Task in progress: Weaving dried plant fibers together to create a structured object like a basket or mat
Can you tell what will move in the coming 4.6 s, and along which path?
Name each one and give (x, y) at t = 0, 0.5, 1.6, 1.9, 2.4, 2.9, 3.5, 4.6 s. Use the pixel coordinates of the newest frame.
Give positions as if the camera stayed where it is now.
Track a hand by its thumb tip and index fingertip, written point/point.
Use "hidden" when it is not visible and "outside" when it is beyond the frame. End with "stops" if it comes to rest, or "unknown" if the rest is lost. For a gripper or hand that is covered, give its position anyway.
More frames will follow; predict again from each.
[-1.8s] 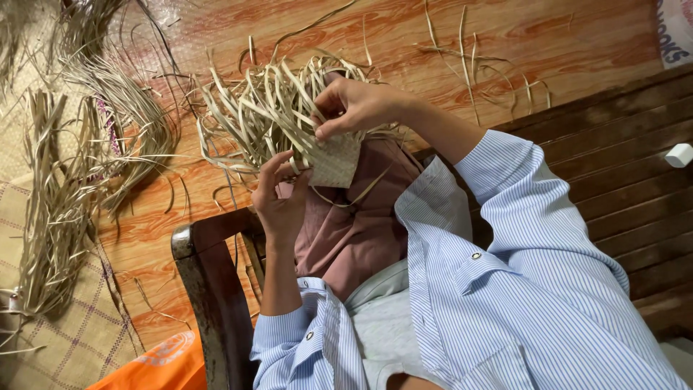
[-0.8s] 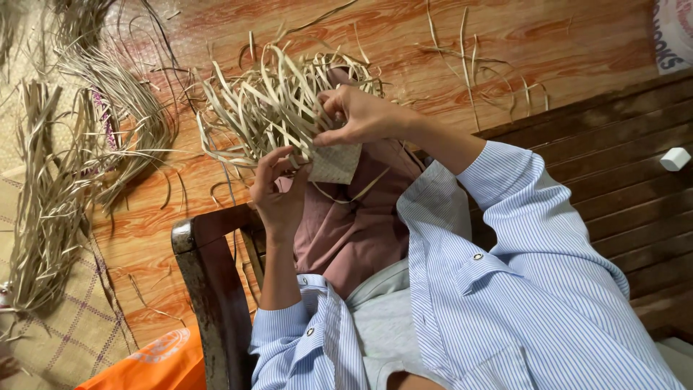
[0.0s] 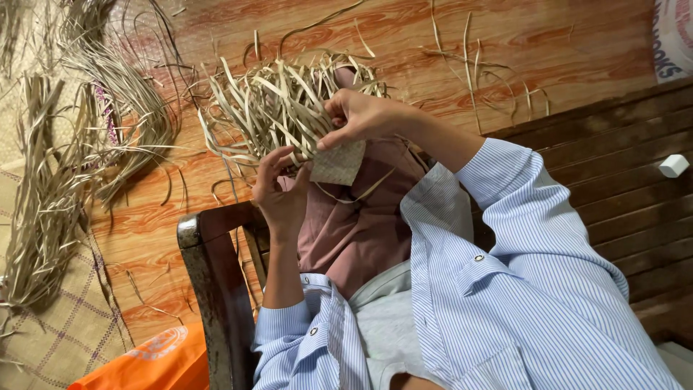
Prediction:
partly woven straw basket: (301, 121) (300, 121) (311, 115) (326, 117) (334, 104) (329, 101) (342, 105) (339, 111)
left hand: (310, 159)/(290, 144) (317, 157)/(297, 139) (326, 151)/(305, 124) (323, 150)/(317, 141) (329, 153)/(341, 114) (336, 161)/(336, 90) (350, 156)/(340, 84) (345, 146)/(353, 137)
right hand: (313, 156)/(333, 149) (317, 150)/(334, 135) (318, 147)/(330, 139) (340, 51)/(349, 56) outside (606, 14)/(659, 18) (529, 90)/(531, 86) (391, 151)/(400, 151)

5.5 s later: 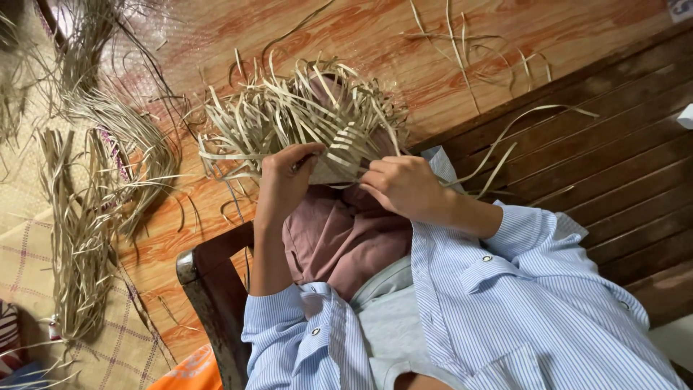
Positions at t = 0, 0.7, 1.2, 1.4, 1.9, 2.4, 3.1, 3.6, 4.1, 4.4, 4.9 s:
partly woven straw basket: (305, 127) (305, 127) (305, 121) (306, 117) (307, 125) (298, 129) (296, 129) (294, 130) stops
left hand: (317, 159)/(327, 146) (312, 158)/(325, 145) (305, 143)/(311, 128) (308, 144)/(312, 130) (327, 165)/(329, 149) (316, 168)/(310, 151) (316, 166)/(309, 155) (318, 168)/(315, 157) (313, 169)/(309, 162) stops
right hand: (362, 186)/(372, 184) (335, 172)/(339, 175) (346, 210)/(347, 188) (468, 164)/(474, 161) (369, 152)/(348, 104) (337, 104)/(333, 85) (326, 135)/(315, 109) (325, 136)/(334, 131) (315, 144)/(320, 136) (316, 131)/(325, 127) (317, 141)/(331, 131)

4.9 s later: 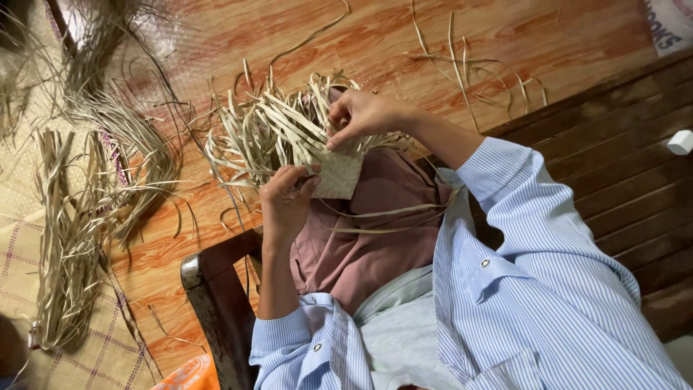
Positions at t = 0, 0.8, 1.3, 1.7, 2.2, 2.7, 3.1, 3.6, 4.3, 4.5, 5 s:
left hand: (321, 180)/(319, 172) (317, 183)/(322, 162) (312, 177)/(314, 160) (312, 178)/(311, 163) (314, 175)/(311, 167) (313, 176)/(309, 170) (315, 175)/(307, 164) (314, 174)/(302, 168) (329, 166)/(327, 140) (334, 172)/(341, 149) (325, 165)/(298, 98)
right hand: (329, 152)/(343, 143) (324, 154)/(340, 148) (321, 157)/(318, 151) (318, 150)/(324, 149) (316, 159)/(317, 153) (312, 178)/(314, 167) (319, 167)/(320, 157) (317, 169)/(318, 157) (298, 60)/(297, 48) (291, 100)/(282, 98) (460, 143)/(453, 106)

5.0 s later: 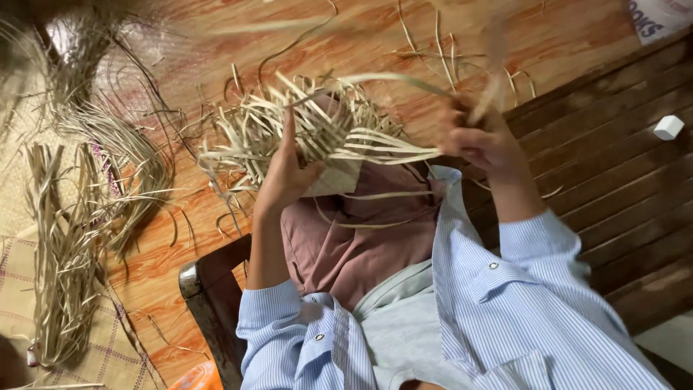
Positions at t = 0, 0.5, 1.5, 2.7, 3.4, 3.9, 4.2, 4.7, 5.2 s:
partly woven straw basket: (305, 139) (323, 134) (326, 140) (339, 138) (313, 138) (308, 140) stops
left hand: (319, 167)/(288, 102) (333, 170)/(344, 140) (347, 177)/(349, 151) (349, 185)/(338, 140) (336, 180)/(318, 133) (335, 178)/(306, 126) (336, 179)/(311, 129) (328, 179)/(312, 165) (336, 184)/(327, 164)
right hand: (452, 139)/(442, 102) (474, 99)/(475, 96) (369, 214)/(373, 206) (372, 110)/(334, 42) (344, 138)/(343, 136) (342, 151)/(345, 145) (340, 150)/(343, 149) (348, 121)/(342, 121) (334, 160)/(333, 155)

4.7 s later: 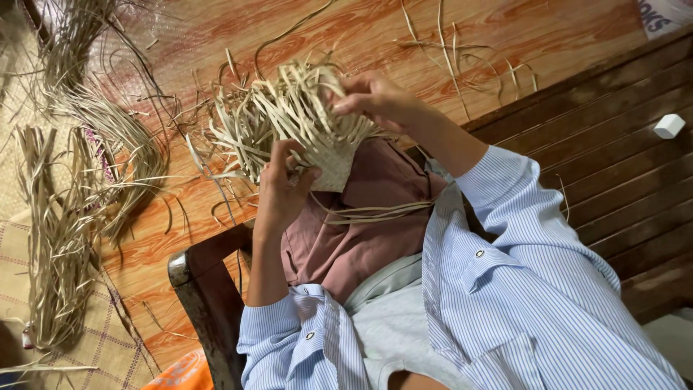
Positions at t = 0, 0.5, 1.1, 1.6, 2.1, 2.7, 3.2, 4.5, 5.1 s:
partly woven straw basket: (298, 130) (296, 131) (293, 130) (291, 131) (292, 131) (292, 129) (292, 127) (303, 124) (311, 120)
left hand: (319, 170)/(302, 156) (326, 176)/(317, 155) (318, 170)/(315, 154) (320, 170)/(312, 154) (318, 171)/(309, 156) (314, 167)/(291, 145) (313, 172)/(310, 149) (324, 174)/(334, 131) (319, 149)/(325, 137)
right hand: (339, 112)/(334, 112) (326, 152)/(325, 147) (319, 153)/(328, 144) (309, 157)/(311, 148) (311, 154)/(318, 148) (310, 162)/(320, 150) (296, 139)/(304, 131) (346, 124)/(340, 123) (370, 219)/(371, 216)

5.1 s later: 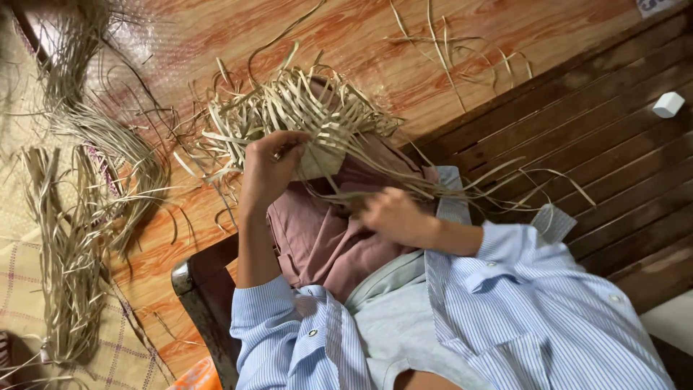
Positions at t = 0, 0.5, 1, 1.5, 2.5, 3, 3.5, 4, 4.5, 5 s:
partly woven straw basket: (299, 124) (305, 120) (284, 131) (287, 132) (295, 130) (277, 148) (271, 155) (241, 179) (284, 149) (282, 146)
left hand: (306, 151)/(312, 139) (316, 156)/(316, 132) (337, 169)/(306, 158) (341, 182)/(348, 177) (268, 170)/(248, 155) (266, 206)/(221, 187) (279, 193)/(275, 189) outside (233, 242)/(242, 225) (276, 195)/(259, 170)
right hand: (365, 218)/(366, 214) (504, 175)/(503, 155) (358, 223)/(358, 226) (387, 168)/(376, 152) (359, 142)/(346, 129) (364, 171)/(356, 159) (286, 208)/(263, 167) (273, 190)/(249, 187) (320, 264)/(322, 260) (395, 203)/(401, 202)

